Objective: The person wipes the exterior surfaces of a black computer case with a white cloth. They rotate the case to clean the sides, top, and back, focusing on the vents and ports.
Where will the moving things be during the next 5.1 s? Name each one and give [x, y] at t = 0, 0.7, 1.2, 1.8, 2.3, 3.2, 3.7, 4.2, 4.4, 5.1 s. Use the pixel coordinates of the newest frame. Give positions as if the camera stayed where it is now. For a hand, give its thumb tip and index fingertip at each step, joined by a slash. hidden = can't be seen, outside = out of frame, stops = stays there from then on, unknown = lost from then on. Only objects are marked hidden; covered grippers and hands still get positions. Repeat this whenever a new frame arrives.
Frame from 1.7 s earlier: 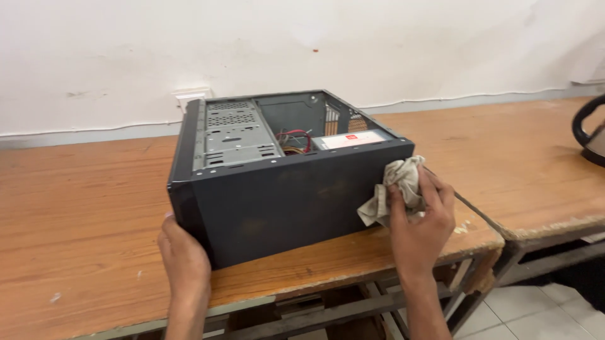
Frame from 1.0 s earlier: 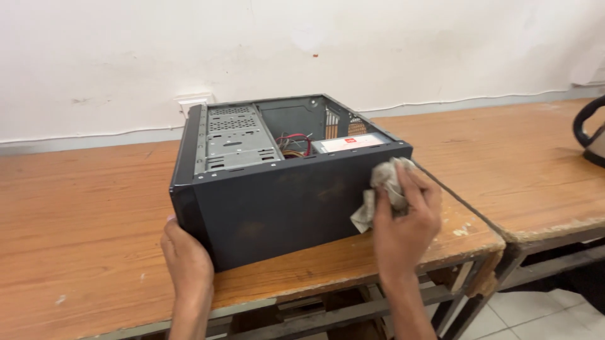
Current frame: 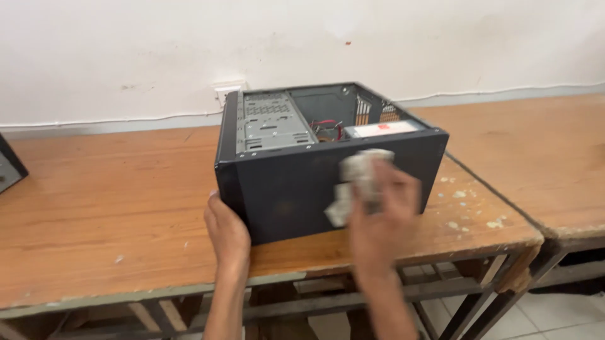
white cloth: [359, 181] [260, 183] [408, 168] [353, 176] [372, 170] [312, 194] [327, 182] [391, 171] [264, 205] [284, 200]
left hand: [212, 192]/[236, 195] [226, 192]/[234, 193] [214, 189]/[240, 192] [218, 194]/[234, 194] [221, 189]/[236, 190] [217, 193]/[232, 191] stops
right hand: [356, 187]/[375, 157] [260, 203]/[265, 163] [395, 170]/[418, 144] [351, 183]/[367, 149] [369, 175]/[391, 147] [312, 196]/[327, 165] [322, 194]/[337, 161] [378, 175]/[397, 151] [273, 227]/[270, 188] [284, 213]/[283, 179]

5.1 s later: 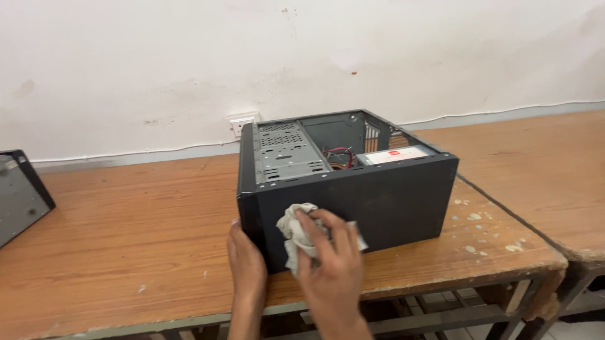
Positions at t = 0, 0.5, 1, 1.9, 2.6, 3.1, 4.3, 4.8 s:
white cloth: [301, 232] [313, 224] [323, 234] [448, 226] [368, 224] [300, 263] [389, 209] [253, 235]
left hand: [235, 226]/[246, 220] [234, 222]/[259, 237] [233, 226]/[251, 245] [237, 228]/[259, 221] [232, 226]/[254, 220] [235, 225]/[256, 218] [227, 228]/[249, 220] [228, 211]/[257, 213]
right hand: [301, 245]/[299, 212] [312, 230]/[320, 201] [327, 233]/[339, 207] [443, 219]/[466, 204] [369, 230]/[377, 201] [303, 278]/[299, 249] [390, 209]/[413, 191] [265, 255]/[250, 229]

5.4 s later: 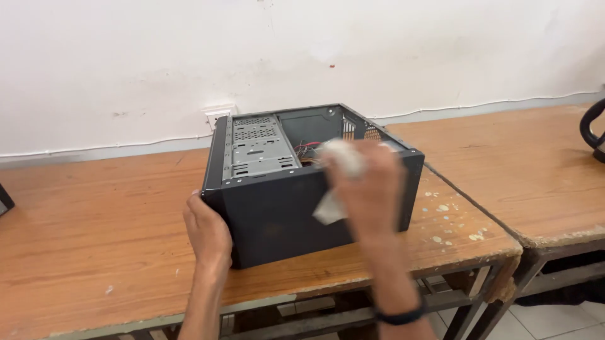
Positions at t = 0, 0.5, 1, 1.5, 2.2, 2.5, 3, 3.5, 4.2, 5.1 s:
white cloth: [337, 170] [280, 184] [416, 166] [410, 210] [407, 201] [304, 217] [336, 211] [335, 191] [359, 204] [293, 217]
left hand: [194, 192]/[217, 194] [204, 191]/[224, 209] [198, 190]/[220, 209] [198, 191]/[222, 208] [196, 188]/[220, 207] [197, 191]/[220, 208] [195, 193]/[217, 212] [202, 191]/[223, 187] [201, 190]/[212, 184] [199, 191]/[208, 186]
right hand: [328, 157]/[344, 147] [267, 175]/[270, 163] [405, 149]/[419, 135] [402, 208]/[416, 185] [403, 193]/[422, 176] [300, 230]/[307, 199] [332, 218]/[346, 190] [339, 204]/[349, 166] [353, 207]/[370, 183] [304, 226]/[296, 195]

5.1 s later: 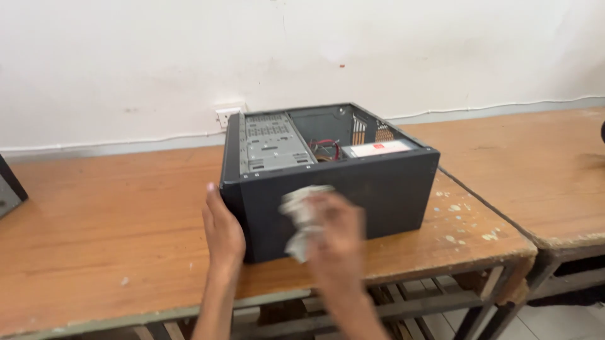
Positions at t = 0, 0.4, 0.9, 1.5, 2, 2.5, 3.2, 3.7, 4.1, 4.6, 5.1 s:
white cloth: [302, 217] [335, 212] [387, 207] [363, 203] [269, 248] [392, 241] [328, 264] [384, 202] [334, 197] [273, 232] [396, 206]
left hand: [209, 190]/[217, 185] [208, 194]/[230, 193] [205, 190]/[227, 217] [212, 192]/[236, 212] [210, 192]/[239, 204] [212, 194]/[233, 218] [209, 195]/[237, 201] [215, 195]/[240, 196] [209, 198]/[238, 198] [208, 198]/[228, 193] [236, 259]/[239, 235]
right hand: [313, 227]/[306, 196] [331, 217]/[345, 190] [384, 199]/[403, 187] [360, 203]/[373, 183] [266, 266]/[260, 244] [380, 237]/[399, 227] [337, 229]/[355, 229] [361, 213]/[414, 184] [349, 223]/[325, 196] [281, 243]/[292, 203] [386, 202]/[420, 181]

